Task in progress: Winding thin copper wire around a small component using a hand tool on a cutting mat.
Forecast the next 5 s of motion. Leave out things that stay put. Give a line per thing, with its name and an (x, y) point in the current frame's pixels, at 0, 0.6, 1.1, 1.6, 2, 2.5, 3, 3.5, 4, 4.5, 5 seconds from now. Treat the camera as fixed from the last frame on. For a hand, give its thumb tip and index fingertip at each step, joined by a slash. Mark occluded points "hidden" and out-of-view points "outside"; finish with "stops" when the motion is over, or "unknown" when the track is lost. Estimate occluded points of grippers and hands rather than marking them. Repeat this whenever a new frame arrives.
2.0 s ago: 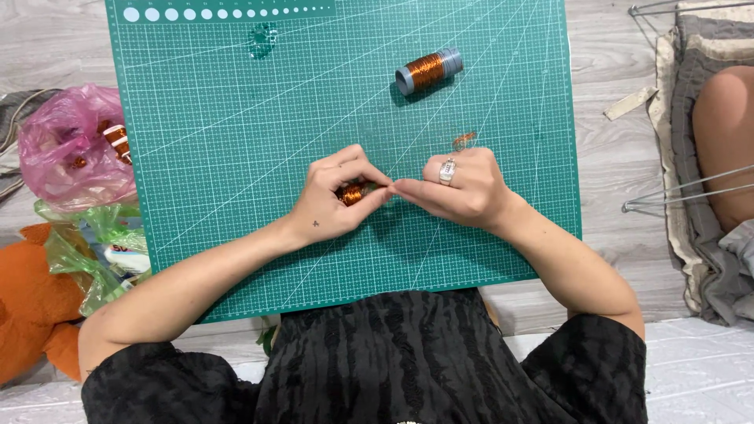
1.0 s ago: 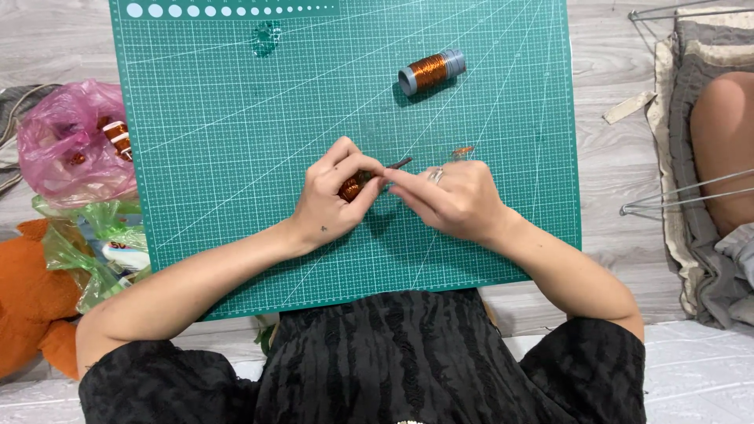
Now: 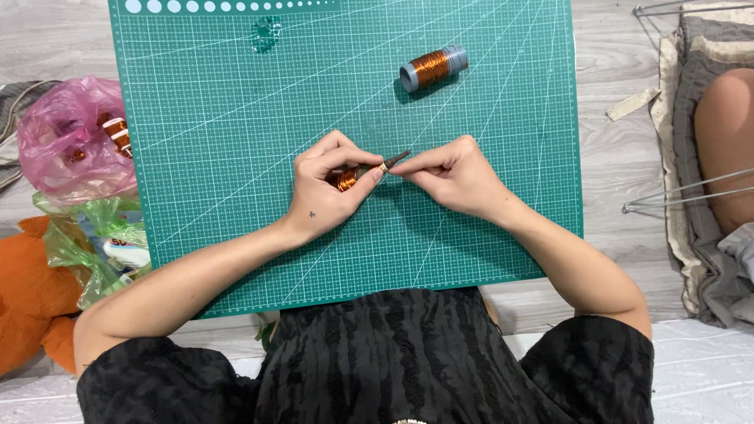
pointed hand tool wound with copper wire: (353, 177) (370, 195) (374, 199) (374, 197) (376, 203) (377, 211) (376, 207) (373, 205) (352, 165) (367, 193) (377, 206)
small loose coil of thin copper wire: (451, 142) (457, 129) (476, 135) (479, 148) (473, 146) (467, 143) (462, 141) (471, 161) (454, 149) (460, 146) (466, 143)
left hand: (377, 168)/(383, 160) (389, 198)/(393, 188) (393, 206)/(398, 181) (392, 203)/(399, 189) (394, 210)/(398, 178) (399, 211)/(397, 206) (395, 219)/(386, 169) (397, 211)/(388, 205) (375, 157)/(374, 148) (397, 197)/(394, 187) (402, 214)/(398, 204)
right hand: (404, 171)/(389, 171) (400, 168)/(403, 168) (400, 183)/(411, 184) (399, 185)/(412, 193) (407, 169)/(411, 156) (405, 193)/(407, 182) (392, 182)/(411, 183) (404, 199)/(416, 205) (412, 170)/(398, 172) (409, 175)/(388, 178) (407, 171)/(394, 172)

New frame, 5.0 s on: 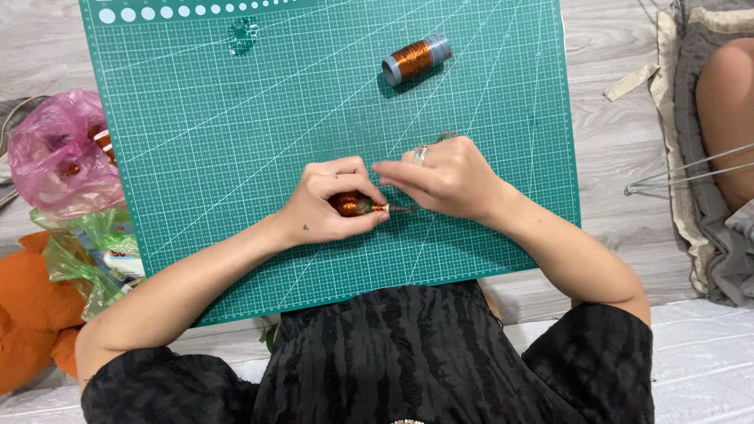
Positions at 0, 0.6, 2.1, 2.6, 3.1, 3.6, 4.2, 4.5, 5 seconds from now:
pointed hand tool wound with copper wire: (362, 206) (353, 196) (360, 208) (337, 176) (353, 204) (356, 205) (334, 176) (337, 179) (355, 208)
small loose coil of thin copper wire: (448, 137) (464, 141) (463, 146) hidden hidden hidden hidden hidden hidden
left hand: (387, 213)/(383, 203) (381, 196)/(376, 194) (384, 214)/(380, 204) (360, 163)/(360, 157) (384, 208)/(379, 200) (385, 212)/(380, 206) (360, 166)/(358, 156) (365, 176)/(365, 163) (383, 214)/(380, 207)
right hand: (390, 169)/(377, 171) (385, 192)/(397, 189) (383, 189)/(390, 192) (381, 174)/(380, 180) (380, 180)/(382, 183) (376, 196)/(391, 199) (389, 169)/(376, 176) (392, 157)/(384, 168) (384, 178)/(370, 180)

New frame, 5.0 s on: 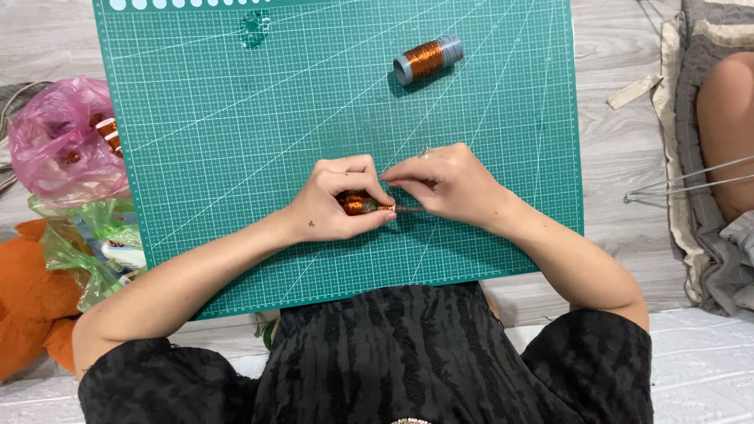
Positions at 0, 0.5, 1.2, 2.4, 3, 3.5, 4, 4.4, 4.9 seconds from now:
pointed hand tool wound with copper wire: (365, 205) (371, 210) (357, 184) (358, 188) (359, 189) (346, 166) (369, 205) (366, 197) (347, 174)
left hand: (393, 212)/(391, 204) (395, 223)/(385, 190) (387, 185)/(385, 177) (374, 190)/(380, 175) (377, 192)/(383, 185) (357, 159)/(363, 145) (382, 212)/(390, 200) (380, 203)/(386, 191) (362, 166)/(368, 151)
right hand: (395, 176)/(381, 177) (391, 183)/(401, 187) (392, 173)/(407, 183) (391, 162)/(379, 166) (388, 179)/(398, 182) (389, 165)/(387, 170) (395, 169)/(400, 172) (391, 182)/(403, 188) (385, 167)/(384, 175)

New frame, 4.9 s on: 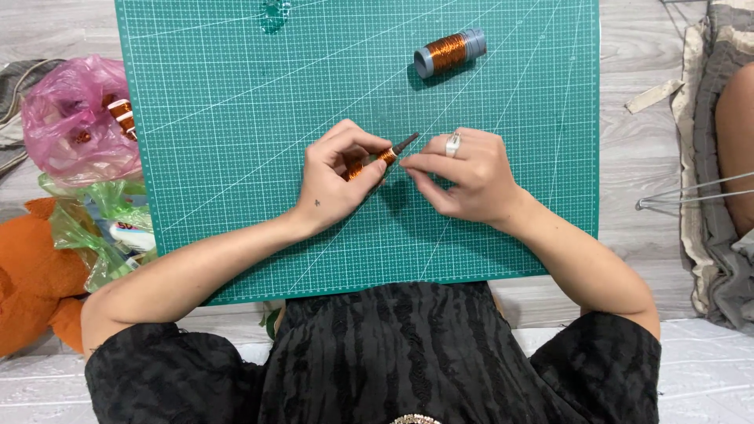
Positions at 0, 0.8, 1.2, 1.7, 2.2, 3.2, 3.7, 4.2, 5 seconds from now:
pointed hand tool wound with copper wire: (366, 166) (362, 183) (358, 170) (357, 165) (358, 165) (363, 170) (362, 171) (358, 168) (362, 173)
small loose coil of thin copper wire: hidden (428, 158) (428, 146) (440, 142) (450, 148) (446, 159) (438, 158) (442, 149) hidden
left hand: (382, 159)/(389, 144) (386, 164)/(394, 157) (378, 141)/(387, 140) (375, 136)/(386, 139) (376, 137)/(385, 139) (379, 144)/(391, 143) (381, 144)/(393, 143) (376, 140)/(388, 137) (380, 146)/(389, 143)
right hand: (407, 161)/(406, 169) (407, 159)/(401, 157) (413, 161)/(407, 131) (425, 152)/(417, 126) (423, 147)/(416, 132) (408, 154)/(404, 153) (404, 157)/(404, 136) (410, 155)/(412, 137) (405, 161)/(404, 168)

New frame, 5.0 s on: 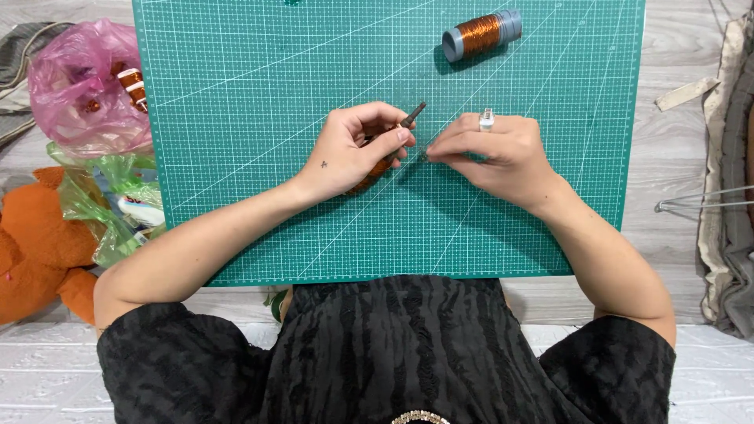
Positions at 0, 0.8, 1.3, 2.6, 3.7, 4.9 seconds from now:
pointed hand tool wound with copper wire: (383, 161) (383, 159) (382, 157) (381, 166) (376, 155) (365, 132)
left hand: (404, 134)/(414, 131) (406, 140)/(418, 133) (403, 133)/(415, 127) (410, 143)/(418, 134) (402, 126)/(405, 115) (377, 98)/(379, 88)
right hand: (430, 152)/(430, 159) (430, 148)/(423, 160) (429, 151)/(424, 146) (426, 143)/(428, 138) (451, 117)/(475, 102) (544, 54)/(548, 44)

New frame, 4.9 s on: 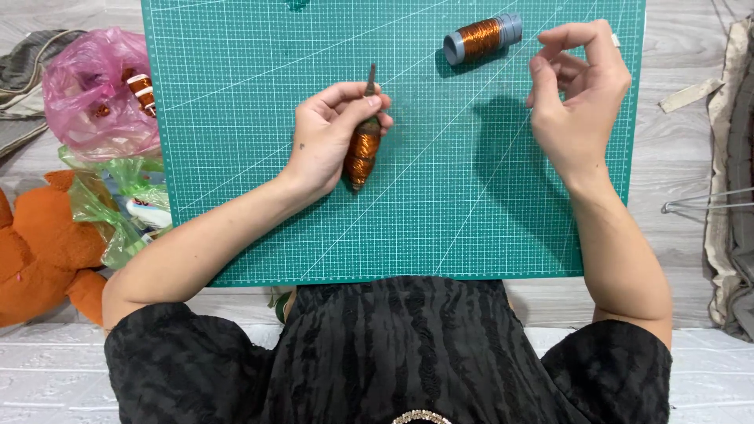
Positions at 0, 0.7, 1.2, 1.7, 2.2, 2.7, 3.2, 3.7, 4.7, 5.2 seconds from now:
pointed hand tool wound with copper wire: (366, 134) (296, 60) (297, 60) (353, 116) (392, 160) (387, 144) (389, 163) (397, 159) (403, 165) (410, 183)
left hand: (378, 102)/(380, 91) (293, 17)/(291, 8) (291, 15)/(291, 10) (367, 83)/(371, 74) (420, 162)/(423, 151) (409, 147)/(411, 134) (412, 175)/(418, 163) (409, 155)/(420, 147) (400, 157)/(435, 126) (404, 174)/(435, 178)
right hand: (541, 57)/(545, 47) (603, 34)/(604, 13) (603, 41)/(604, 15) (547, 65)/(550, 38) (431, 162)/(425, 161) (449, 166)/(412, 169) (455, 170)/(427, 181) (444, 156)/(440, 155) (449, 149)/(440, 150) (450, 157)/(441, 154)

